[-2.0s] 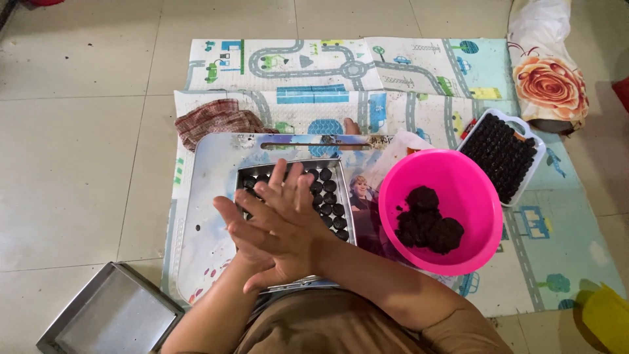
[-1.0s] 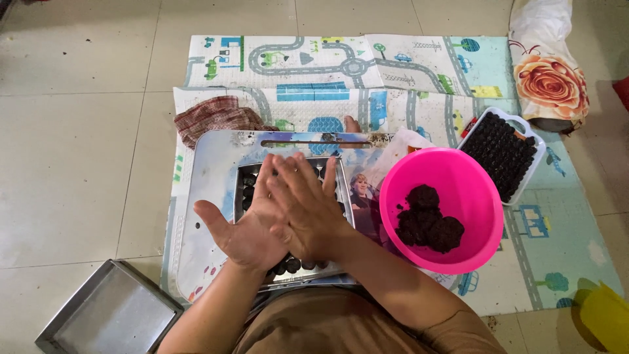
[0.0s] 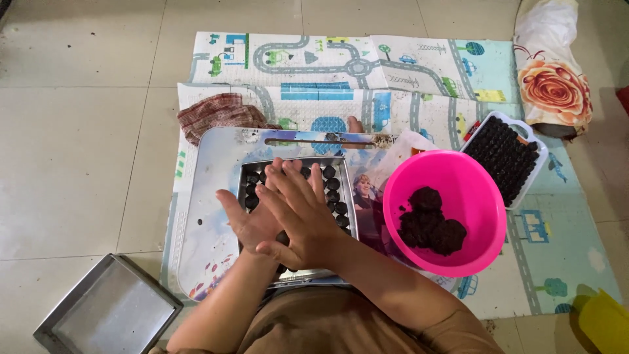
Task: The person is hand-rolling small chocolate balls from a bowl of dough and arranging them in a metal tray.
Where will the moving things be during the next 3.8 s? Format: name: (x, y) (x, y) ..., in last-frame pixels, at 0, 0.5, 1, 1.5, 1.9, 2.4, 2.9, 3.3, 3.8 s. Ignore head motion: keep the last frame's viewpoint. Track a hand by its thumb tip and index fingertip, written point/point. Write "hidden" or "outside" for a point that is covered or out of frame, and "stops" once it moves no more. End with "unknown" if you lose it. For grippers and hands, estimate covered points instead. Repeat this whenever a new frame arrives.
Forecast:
left hand: (220, 194)/(278, 158) (248, 211)/(268, 176) (243, 217)/(273, 182) (230, 242)/(256, 187) (263, 213)/(303, 181) (234, 218)/(282, 167) (280, 196)/(309, 178) (285, 196)/(309, 190) (291, 175)/(286, 154)
right hand: (257, 252)/(258, 190) (239, 272)/(229, 200) (241, 294)/(222, 226) (236, 311)/(214, 240) (231, 299)/(220, 217) (224, 293)/(218, 215) (231, 304)/(213, 237) (275, 210)/(290, 152) (287, 190)/(287, 169)

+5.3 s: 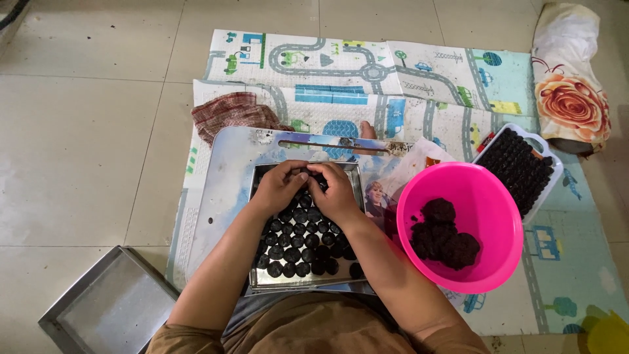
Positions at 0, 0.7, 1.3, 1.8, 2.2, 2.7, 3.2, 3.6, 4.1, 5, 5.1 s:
small chocolate dough ball: (306, 171) (306, 171) (306, 175) (307, 177) (296, 165) (294, 164) (307, 172) hidden hidden hidden hidden
left hand: (303, 175)/(306, 167) (303, 178)/(305, 165) (306, 180)/(308, 172) (304, 180)/(311, 174) (293, 168)/(296, 156) (296, 166)/(294, 162) (304, 175)/(300, 174) (303, 174)/(308, 177) (304, 174)/(303, 187) stops
right hand: (308, 178)/(306, 166) (312, 176)/(307, 164) (306, 180)/(309, 174) (312, 183)/(315, 179) (319, 176)/(317, 168) (291, 212)/(301, 211) (299, 188)/(311, 168) (306, 181)/(307, 172) (303, 184)/(304, 175) (304, 179)/(302, 166) (305, 180)/(302, 165)

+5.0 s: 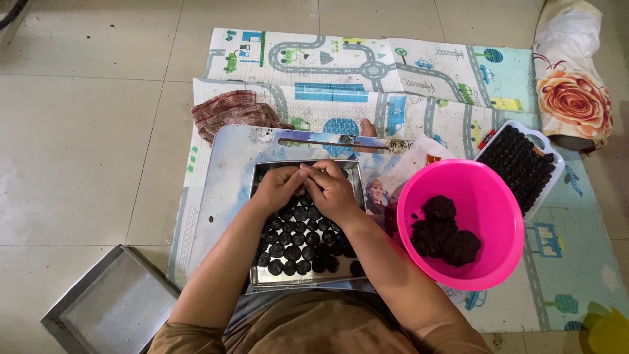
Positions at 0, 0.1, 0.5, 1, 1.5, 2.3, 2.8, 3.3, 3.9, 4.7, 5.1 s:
left hand: (303, 173)/(306, 187) (304, 173)/(306, 186) (303, 170)/(306, 181) (301, 168)/(302, 181) (302, 173)/(301, 187) (305, 176)/(302, 186) (303, 173)/(301, 185) (303, 172)/(304, 164) (304, 174)/(307, 164) (305, 178)/(306, 174) (306, 176)/(308, 171)

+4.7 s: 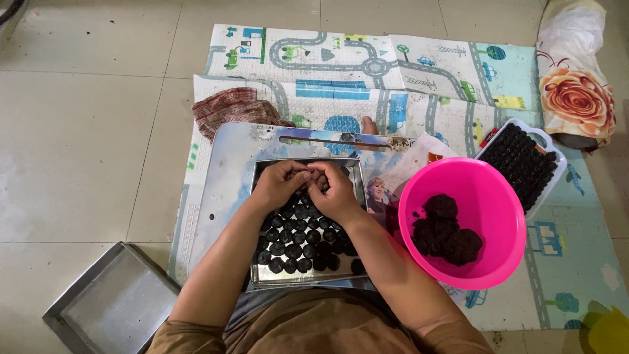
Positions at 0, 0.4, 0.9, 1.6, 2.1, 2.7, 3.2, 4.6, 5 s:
left hand: (306, 176)/(307, 172) (307, 173)/(310, 169) (308, 174)/(308, 166) (307, 171)/(310, 176) (303, 169)/(305, 183) (304, 168)/(304, 186) (304, 173)/(304, 168) (308, 175)/(310, 169) (303, 171)/(301, 176)
right hand: (308, 179)/(309, 168) (307, 180)/(312, 164) (309, 176)/(310, 169) (313, 174)/(309, 168) (317, 173)/(310, 174) (310, 178)/(309, 175) (312, 175)/(311, 173) (311, 180)/(311, 186) (313, 176)/(314, 175)

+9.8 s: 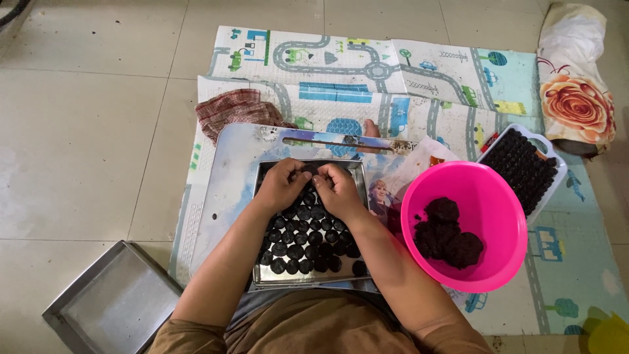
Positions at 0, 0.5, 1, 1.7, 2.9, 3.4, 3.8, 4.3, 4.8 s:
small chocolate dough ball: (312, 170) (313, 171) (313, 172) (312, 171) (315, 172) (314, 171) (323, 164) (299, 178) (283, 179)
left hand: (306, 174)/(304, 174) (308, 175)/(304, 173) (307, 176)/(307, 171) (307, 177)/(308, 170) (307, 173)/(309, 169) (309, 175)/(310, 165) (280, 153)/(276, 139) (241, 152)/(257, 135) (235, 151)/(252, 134)
right hand: (315, 179)/(316, 177) (315, 176)/(316, 176) (314, 176)/(316, 177) (316, 176)/(314, 171) (316, 179)/(316, 167) (315, 179)/(316, 165) (330, 169)/(329, 164) (307, 192)/(300, 174) (285, 216)/(282, 183)

